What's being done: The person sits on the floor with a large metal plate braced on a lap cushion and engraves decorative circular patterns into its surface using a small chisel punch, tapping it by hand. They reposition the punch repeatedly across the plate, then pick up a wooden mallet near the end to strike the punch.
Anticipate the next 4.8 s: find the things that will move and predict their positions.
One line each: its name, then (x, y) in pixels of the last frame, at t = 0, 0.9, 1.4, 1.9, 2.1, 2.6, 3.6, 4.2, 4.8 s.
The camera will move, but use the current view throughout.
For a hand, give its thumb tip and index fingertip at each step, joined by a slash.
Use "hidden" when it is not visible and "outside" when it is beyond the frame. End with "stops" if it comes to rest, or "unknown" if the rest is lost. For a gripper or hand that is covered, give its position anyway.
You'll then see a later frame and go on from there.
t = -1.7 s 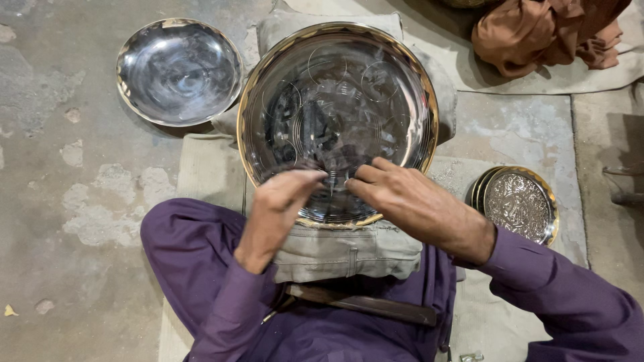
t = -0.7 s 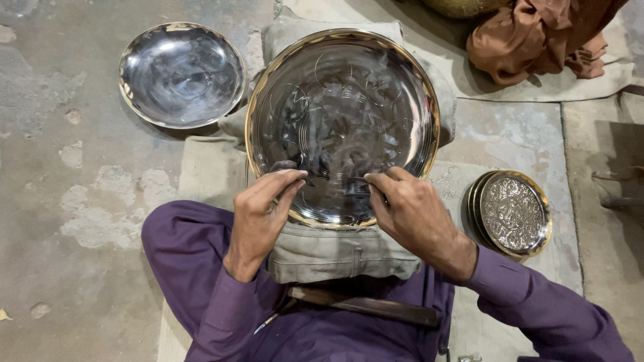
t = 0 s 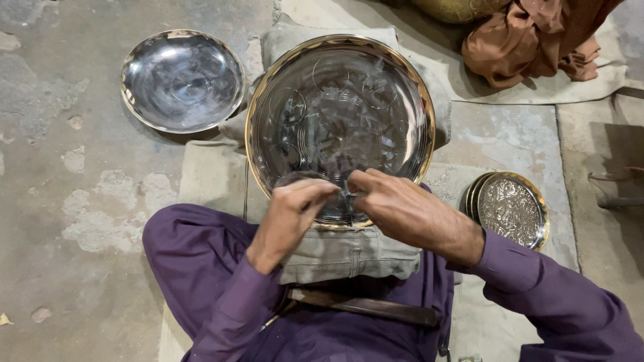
black metal divider compass: (347, 197) hidden hidden hidden hidden hidden (346, 183) (349, 187) hidden
left hand: (330, 198)/(334, 185) (348, 197)/(350, 183) (347, 197)/(353, 176) (345, 199)/(349, 185) (345, 199)/(350, 183) (335, 206)/(342, 197) (295, 183)/(300, 166) (303, 181)/(308, 168) (346, 198)/(347, 185)
right hand: (371, 204)/(363, 206) (353, 187)/(341, 170) (360, 182)/(334, 160) (356, 184)/(337, 165) (352, 184)/(339, 166) (356, 203)/(341, 192) (354, 183)/(363, 180) (359, 187)/(370, 187) (348, 186)/(333, 163)

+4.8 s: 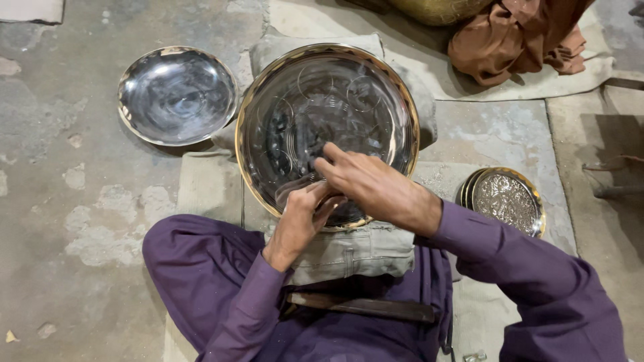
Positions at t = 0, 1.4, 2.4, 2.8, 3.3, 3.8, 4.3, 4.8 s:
black metal divider compass: hidden hidden (347, 204) (339, 193) hidden hidden hidden hidden
left hand: (341, 201)/(341, 187) (336, 199)/(344, 187) (343, 206)/(346, 195) (342, 204)/(348, 191) (336, 209)/(346, 194) (329, 217)/(330, 201) (337, 208)/(348, 198) (310, 200)/(319, 178)
right hand: (342, 188)/(326, 167) (347, 183)/(319, 164) (362, 212)/(353, 188) (365, 192)/(339, 179) (344, 196)/(325, 176) (322, 205)/(326, 213) (356, 221)/(358, 204) (322, 209)/(327, 208)

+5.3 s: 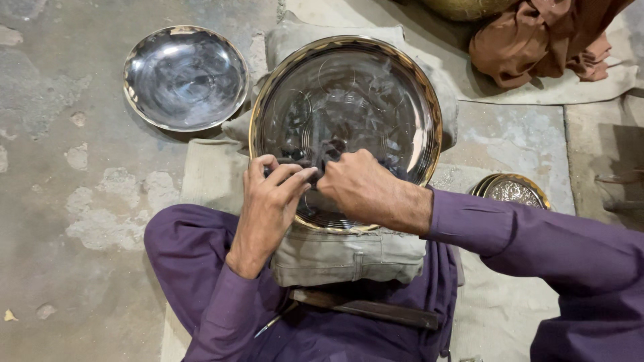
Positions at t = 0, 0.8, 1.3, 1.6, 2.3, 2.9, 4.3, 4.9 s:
black metal divider compass: (316, 178) (354, 179) (479, 240) (471, 308) hidden hidden (484, 309) (484, 309)
small chisel punch: (275, 320) (277, 312) (277, 309) (276, 303) (216, 223) (240, 183) (220, 234) (216, 231)
left hand: (305, 190)/(313, 169) (337, 201)/(352, 164) (270, 315)/(267, 293) (271, 312)/(275, 280) (227, 229)/(227, 210) (251, 178)/(244, 185) (239, 228)/(237, 227) (236, 229)/(234, 225)
right hand: (344, 193)/(342, 188) (370, 198)/(377, 206) (481, 233)/(481, 222) (470, 285)/(472, 280) (438, 231)/(439, 212) (399, 198)/(401, 204) (292, 184)/(274, 143) (364, 242)/(343, 204)

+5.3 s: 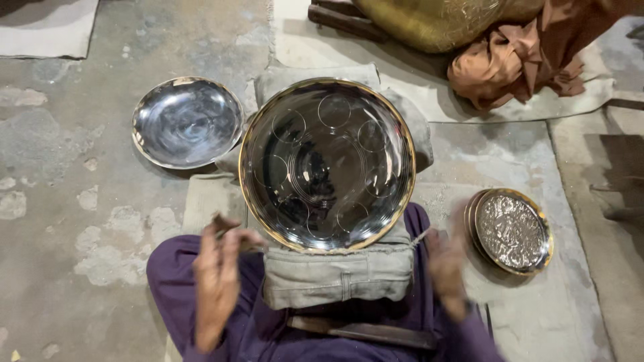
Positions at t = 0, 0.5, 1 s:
small chisel punch: (221, 229) (331, 181) (319, 184)
flat wooden mallet stick: (362, 332) (355, 332) (357, 351)
left hand: (232, 234)/(240, 222) (340, 204)/(330, 172) (324, 208)/(318, 170)
right hand: (424, 232)/(439, 208) (387, 352)/(372, 329) (406, 349)/(385, 320)

